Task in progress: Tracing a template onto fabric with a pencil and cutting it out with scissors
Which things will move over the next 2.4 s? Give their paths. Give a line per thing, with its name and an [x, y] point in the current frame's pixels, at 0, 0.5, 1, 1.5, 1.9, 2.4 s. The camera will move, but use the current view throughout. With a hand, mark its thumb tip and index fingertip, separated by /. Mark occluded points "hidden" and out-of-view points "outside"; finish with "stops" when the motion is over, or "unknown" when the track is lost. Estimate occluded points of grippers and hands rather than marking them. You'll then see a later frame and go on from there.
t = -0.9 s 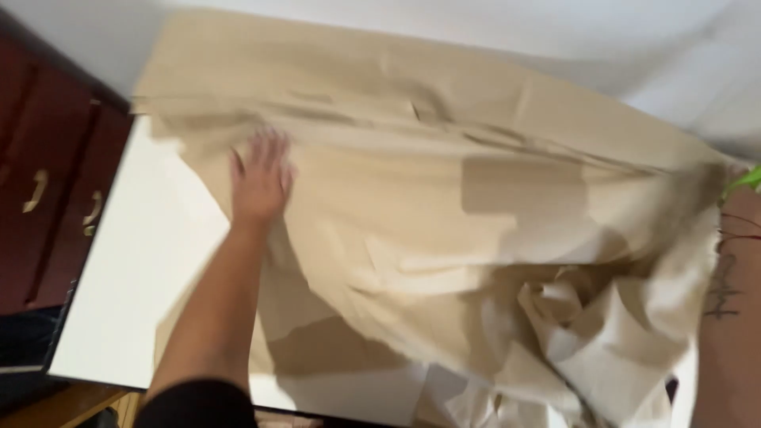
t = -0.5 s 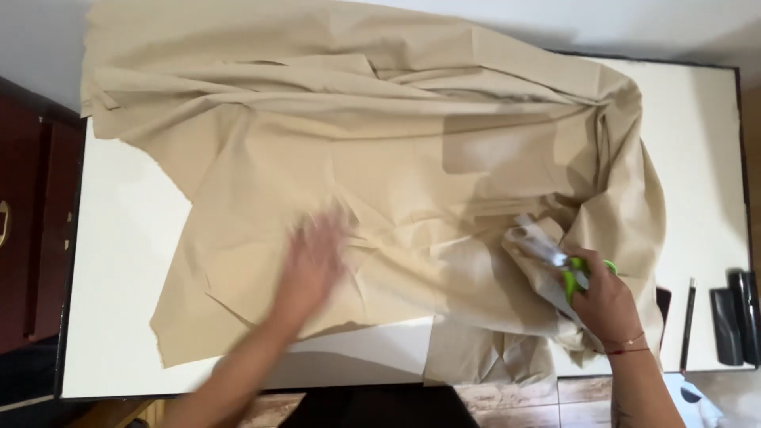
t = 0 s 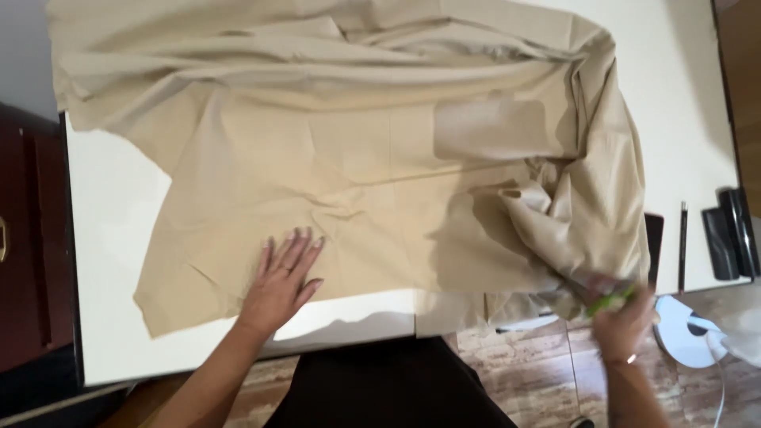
beige fabric: [363, 160] [390, 201] [405, 217] [394, 220] [403, 219] [403, 220]
green-handled scissors: [598, 301] [520, 369] [504, 413] [493, 420] [471, 399] [458, 376]
left hand: [324, 286]/[324, 247] [380, 343]/[383, 323] [441, 341]/[427, 331] [417, 319]/[419, 329] [415, 321]/[415, 313] [415, 325]/[413, 318]
right hand: [593, 292]/[608, 283] [512, 376]/[517, 357] [484, 427]/[492, 412] outside/[478, 397] [483, 427]/[457, 405] [457, 400]/[442, 377]

